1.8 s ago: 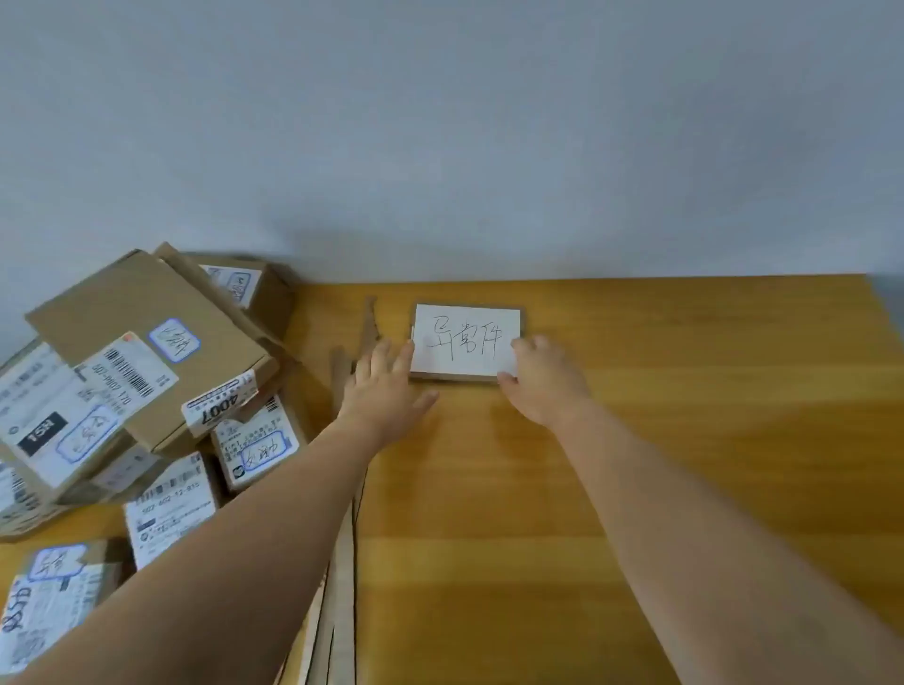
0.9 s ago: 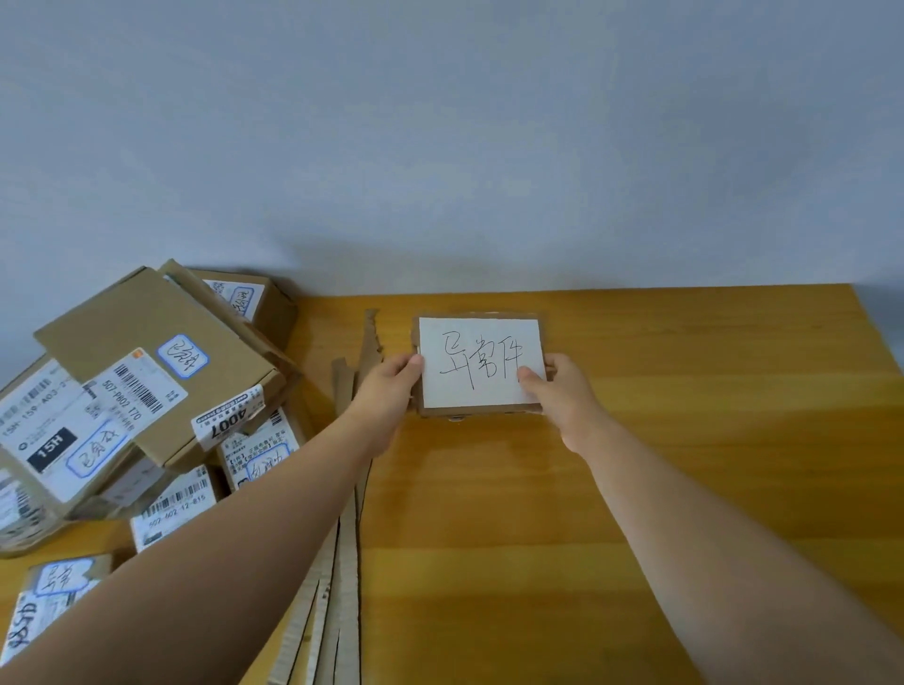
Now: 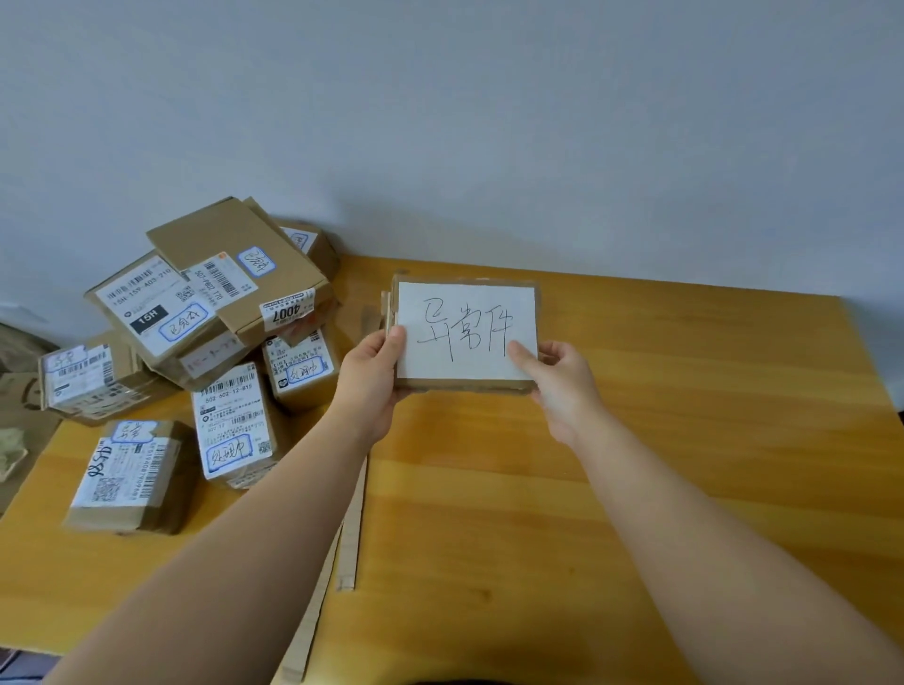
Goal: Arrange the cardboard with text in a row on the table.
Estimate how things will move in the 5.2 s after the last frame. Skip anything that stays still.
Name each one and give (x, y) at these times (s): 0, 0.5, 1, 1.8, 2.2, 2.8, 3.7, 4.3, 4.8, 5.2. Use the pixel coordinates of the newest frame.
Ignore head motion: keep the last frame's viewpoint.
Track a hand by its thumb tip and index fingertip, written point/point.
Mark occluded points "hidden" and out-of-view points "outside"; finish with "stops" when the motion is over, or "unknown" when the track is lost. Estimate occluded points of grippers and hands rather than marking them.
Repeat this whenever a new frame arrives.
cardboard sign reading 异常件: (466, 332) (468, 322) (478, 274) (462, 292) stops
cardboard sign reading 待处理: hidden hidden (437, 365) (442, 343) (484, 327) (604, 352) (579, 301) stops
cardboard sign reading 处理中: hidden hidden hidden hidden hidden hidden (525, 366) (530, 349) (541, 335) (618, 328)
left hand: (396, 327)/(413, 328) (393, 323)/(402, 323) (393, 339)/(398, 343) (396, 321)/(393, 318) (440, 309)/(430, 305) (546, 358)/(531, 351) (482, 354)/(478, 351) (486, 339)/(487, 335) (498, 328)/(494, 326) (570, 328)/(565, 326)
right hand: (508, 344)/(524, 347) (510, 333)/(520, 338) (512, 289)/(520, 283) (489, 294)/(521, 291) (520, 314)/(547, 314) (648, 360)/(662, 366) (617, 315)/(621, 309) (607, 308)/(630, 315) (618, 296)/(624, 301) (658, 332)/(670, 334)

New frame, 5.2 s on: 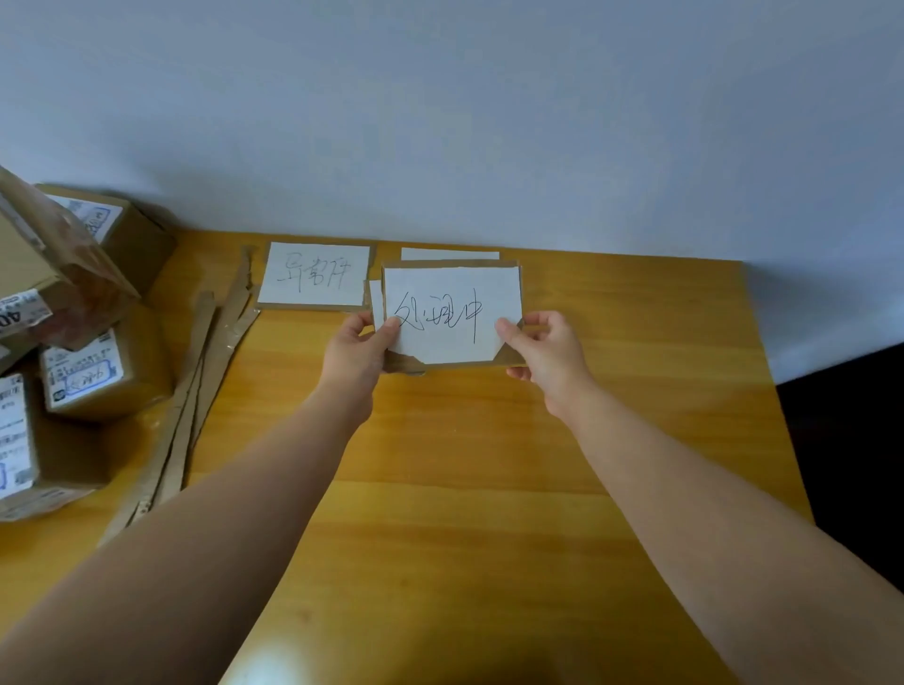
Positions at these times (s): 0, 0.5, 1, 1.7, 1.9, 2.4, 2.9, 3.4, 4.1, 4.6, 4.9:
cardboard sign reading 处理中: (452, 315) (536, 325) (596, 288) (577, 281) stops
cardboard sign reading 已完成: hidden hidden (479, 340) (499, 338) (502, 339) (518, 323) (607, 297) (690, 296) (680, 303) (676, 289) (693, 285)
left hand: (394, 317)/(392, 314) (485, 336)/(477, 332) (446, 334)/(445, 333) (467, 313)/(467, 313) (472, 315)/(470, 317) (490, 305)/(494, 304) (575, 295)/(583, 288) (631, 323)/(619, 300) (634, 328)/(627, 303) (635, 318)/(627, 301) (638, 304)/(629, 282)
right hand: (497, 318)/(519, 318) (602, 348)/(601, 332) (643, 315)/(644, 311) (630, 300)/(628, 290) (623, 302)/(626, 298) (625, 295)/(636, 309) (685, 294)/(685, 305) (755, 310)/(752, 304) (717, 307)/(754, 313) (712, 290)/(757, 285) (721, 284)/(747, 270)

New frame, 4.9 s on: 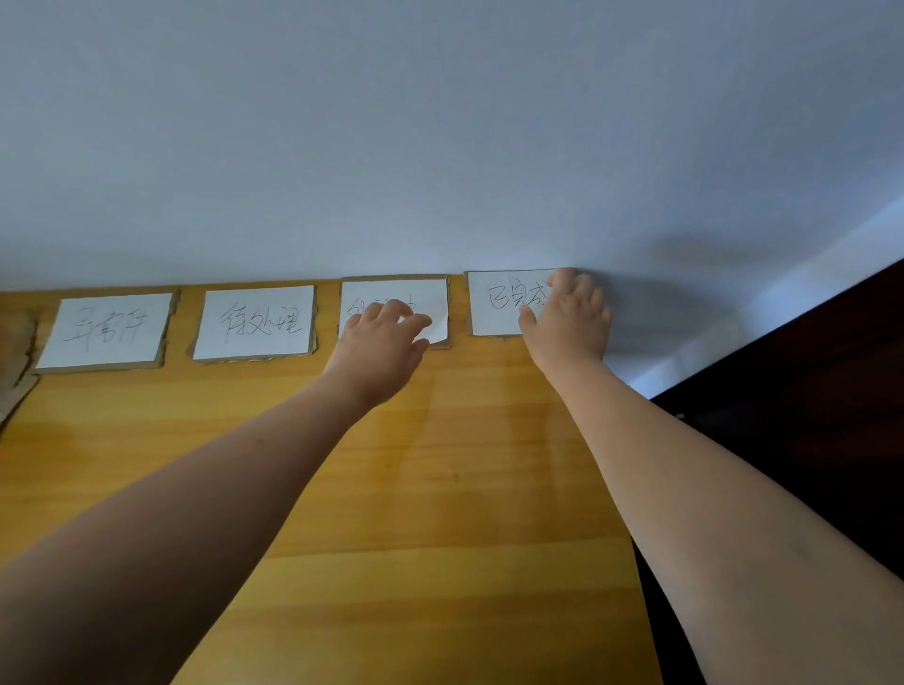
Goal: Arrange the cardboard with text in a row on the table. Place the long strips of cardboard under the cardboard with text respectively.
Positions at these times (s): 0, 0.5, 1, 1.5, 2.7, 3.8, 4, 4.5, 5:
left hand: (424, 335)/(425, 310) (166, 419)/(183, 376) outside outside outside outside outside outside outside
right hand: (527, 303)/(555, 284) (344, 371)/(364, 342) (15, 485)/(38, 481) outside outside outside outside outside outside

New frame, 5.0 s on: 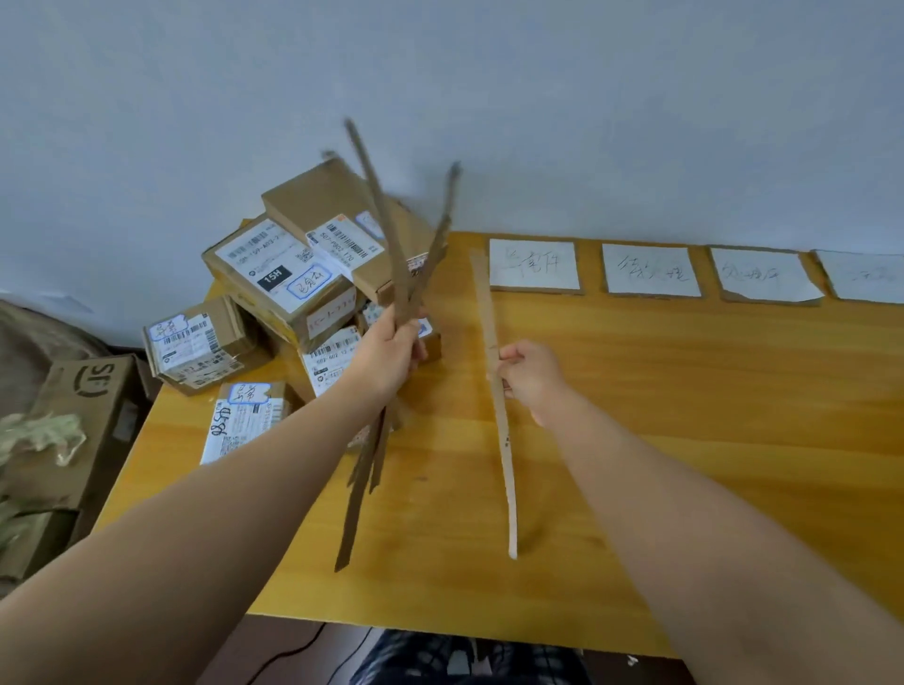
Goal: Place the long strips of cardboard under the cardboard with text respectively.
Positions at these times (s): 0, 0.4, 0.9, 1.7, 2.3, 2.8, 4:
narrow cardboard strip with pale end: (499, 395) (482, 414) (472, 406) (482, 407) stops
straight cardboard strip with square ends: (400, 304) (400, 296) (403, 288) (415, 291) (506, 243) (611, 293) (638, 360)
long cardboard strip with taped end: (391, 367) (392, 357) (395, 351) (403, 349) (525, 257) (640, 303) (564, 370)
cardboard strip with jagged pointed end: (400, 311) (416, 284) (417, 282) (429, 271) hidden hidden (536, 326)
left hand: (411, 312)/(429, 312) (412, 313)/(425, 313) (410, 306)/(423, 308) (423, 266)/(442, 301) (534, 213)/(547, 216) (621, 237)/(636, 241) (549, 301)/(551, 288)
right hand: (503, 367)/(491, 360) (484, 377)/(481, 373) (479, 374)/(484, 369) (496, 335)/(494, 337) (567, 221)/(562, 237) (596, 292)/(619, 272) (642, 346)/(640, 346)

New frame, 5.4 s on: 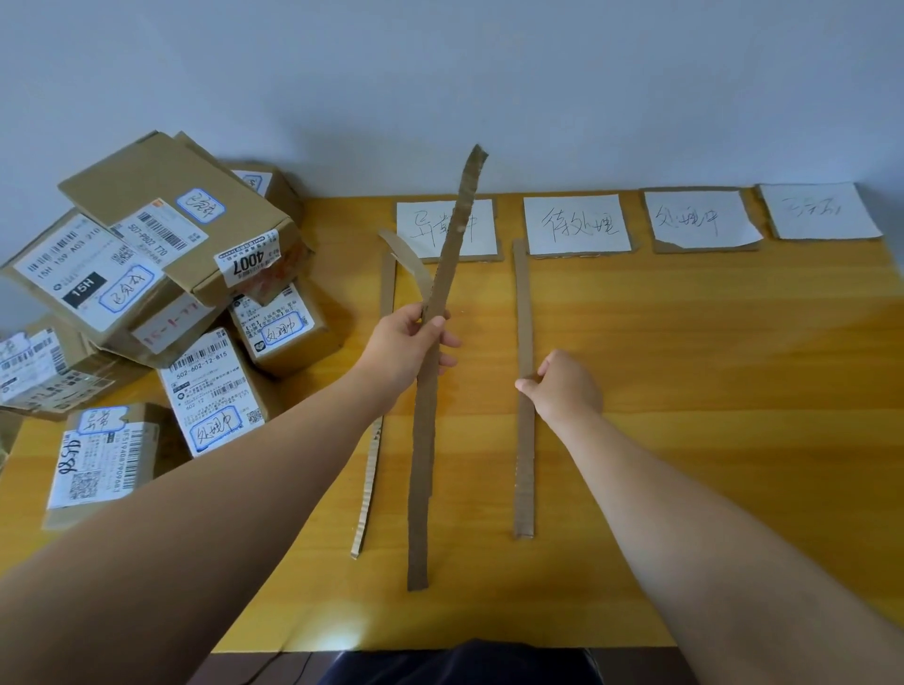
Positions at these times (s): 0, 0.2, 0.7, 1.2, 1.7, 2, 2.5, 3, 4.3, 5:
long cardboard strip with taped end: (428, 370) (425, 363) (433, 320) (613, 306) (786, 280) (739, 362) (685, 393) (675, 391) stops
cardboard strip with jagged pointed end: (428, 332) (426, 322) (428, 306) (659, 273) (835, 290) (758, 305) (681, 310) (664, 313) (885, 298) outside
left hand: (439, 316)/(449, 315) (440, 306)/(450, 312) (448, 264)/(450, 268) (635, 222)/(621, 240) (720, 251)/(703, 268) (651, 282)/(636, 255) (612, 302)/(608, 286) (606, 305)/(601, 292) (801, 266)/(820, 239) (809, 295)/(805, 286)
right hand: (524, 375)/(545, 375) (524, 352)/(540, 355) (518, 311)/(524, 320) (609, 266)/(595, 281) (758, 260)/(750, 275) (728, 293)/(723, 301) (680, 329)/(677, 329) (668, 330)/(672, 333) (805, 228)/(784, 243) (866, 297)/(852, 303)

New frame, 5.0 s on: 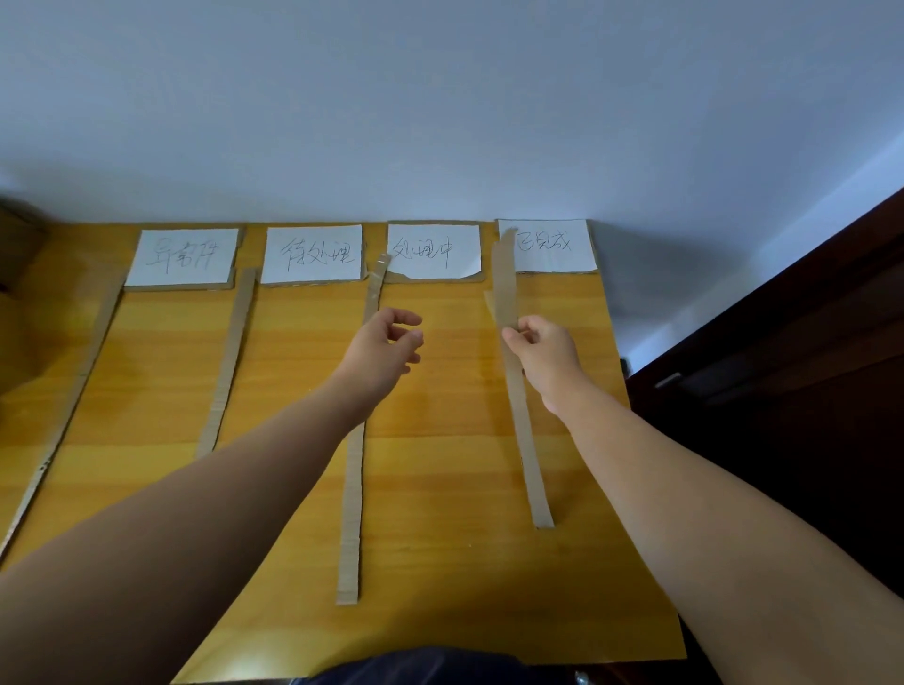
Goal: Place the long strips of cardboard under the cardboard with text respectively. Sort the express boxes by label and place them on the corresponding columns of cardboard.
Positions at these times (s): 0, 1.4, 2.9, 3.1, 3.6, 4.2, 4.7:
cardboard strip with jagged pointed end: (514, 376) (500, 407) (198, 371) stops
left hand: (417, 328)/(421, 319) (393, 349)/(397, 340) outside outside outside outside outside
right hand: (506, 329)/(503, 335) (511, 372)/(519, 376) outside outside outside outside outside

